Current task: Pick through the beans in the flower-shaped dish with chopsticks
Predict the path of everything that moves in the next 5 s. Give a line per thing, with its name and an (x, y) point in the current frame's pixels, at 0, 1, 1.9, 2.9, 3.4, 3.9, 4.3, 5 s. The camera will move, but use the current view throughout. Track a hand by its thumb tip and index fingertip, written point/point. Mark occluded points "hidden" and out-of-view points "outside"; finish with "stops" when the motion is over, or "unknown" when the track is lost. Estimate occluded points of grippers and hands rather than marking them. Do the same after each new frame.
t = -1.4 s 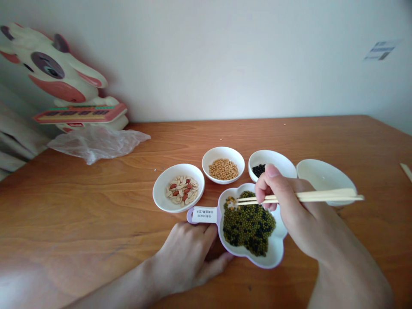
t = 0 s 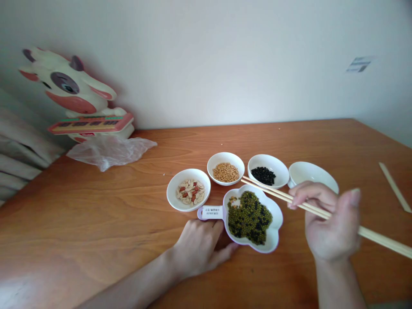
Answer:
pair of wooden chopsticks: (315, 211) (298, 237) (303, 250) (296, 262) (300, 267) (299, 270) (295, 268) (301, 268)
purple flower-shaped dish of beans: (251, 219) (251, 219) (253, 219) (253, 239) stops
left hand: (235, 243)/(221, 235) (231, 244)/(219, 238) (228, 228)/(217, 239) (224, 234)/(212, 246) stops
right hand: (362, 192)/(297, 207) (293, 218)/(278, 231) (318, 238)/(288, 240) (312, 253)/(282, 254) (320, 261)/(283, 258) (321, 270)/(278, 255) (310, 261)/(277, 256) (333, 269)/(283, 258)

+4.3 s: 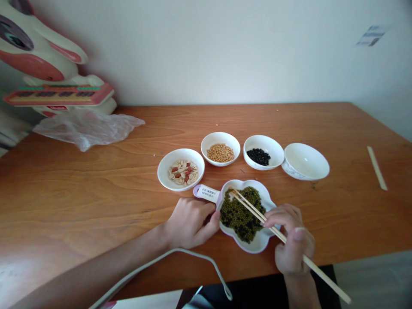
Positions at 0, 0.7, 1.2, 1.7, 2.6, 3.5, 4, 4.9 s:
pair of wooden chopsticks: (283, 239) (288, 239) (297, 246) (292, 239) (285, 236) (282, 241) (264, 245) (270, 249)
right hand: (298, 232)/(267, 229) (319, 239)/(273, 231) (334, 249)/(277, 238) (320, 235)/(274, 229) (307, 232)/(267, 226) (295, 237)/(262, 231) (263, 246)/(252, 238) (289, 273)/(258, 246)

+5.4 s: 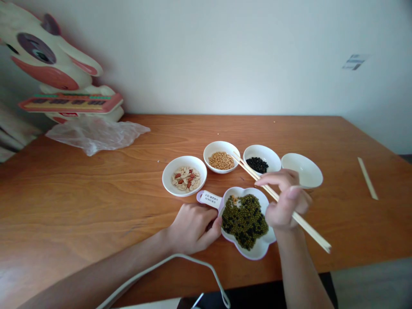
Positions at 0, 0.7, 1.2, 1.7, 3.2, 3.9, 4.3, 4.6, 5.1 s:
pair of wooden chopsticks: (277, 198) (288, 246) (280, 247) (278, 246) (282, 251) (277, 250) (281, 252) (289, 252) (280, 251)
right hand: (297, 194)/(260, 190) (303, 236)/(271, 237) (278, 229)/(261, 234) (286, 234)/(260, 232) (294, 237)/(261, 233) (289, 239)/(258, 233) (308, 250)/(264, 237) (324, 256)/(268, 235) (297, 244)/(261, 236)

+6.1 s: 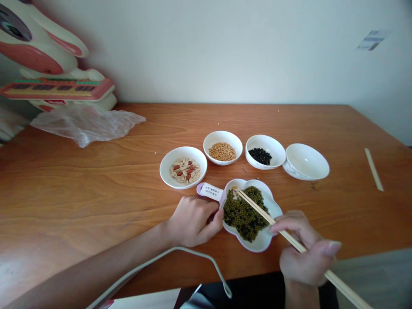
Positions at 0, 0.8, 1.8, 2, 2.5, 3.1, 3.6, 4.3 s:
pair of wooden chopsticks: (296, 245) (298, 245) (292, 243) (288, 244) (278, 243) (292, 222) (305, 204) (288, 238)
right hand: (337, 252)/(274, 234) (328, 241)/(275, 230) (294, 221)/(267, 223) (284, 219)/(264, 222) (286, 233)/(263, 228) unknown

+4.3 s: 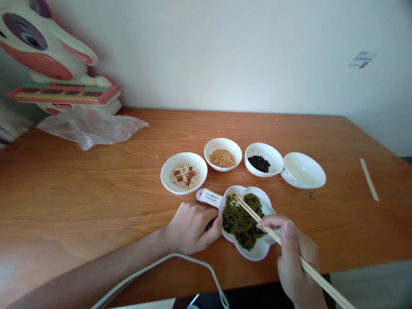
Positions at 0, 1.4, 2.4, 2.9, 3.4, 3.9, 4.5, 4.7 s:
pair of wooden chopsticks: (286, 246) (289, 249) (286, 248) (294, 203) (304, 240) (287, 245) (279, 248) (277, 248)
right hand: (288, 228)/(265, 228) (316, 242)/(261, 229) (310, 240)/(263, 233) (338, 192)/(270, 188) (335, 224)/(272, 221) (299, 228)/(260, 227) (278, 237)/(256, 229) (272, 242)/(254, 230)

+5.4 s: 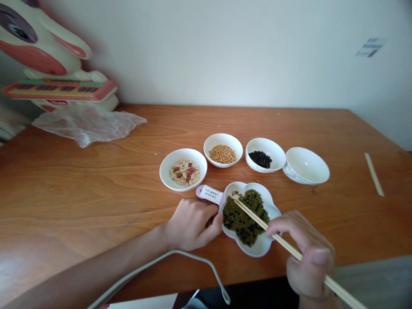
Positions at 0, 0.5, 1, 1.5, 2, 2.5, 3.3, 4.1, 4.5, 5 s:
pair of wooden chopsticks: (292, 250) (291, 245) (292, 246) (291, 241) (295, 248) (291, 247) (287, 246) (309, 231) (288, 239) (279, 246)
right hand: (314, 252)/(268, 238) (299, 231)/(263, 227) (316, 237)/(263, 223) (304, 221)/(261, 222) (315, 237)/(262, 227) (306, 232)/(259, 226) (317, 243)/(269, 233) (347, 222)/(276, 212) (302, 224)/(260, 221) (290, 246)/(257, 228)

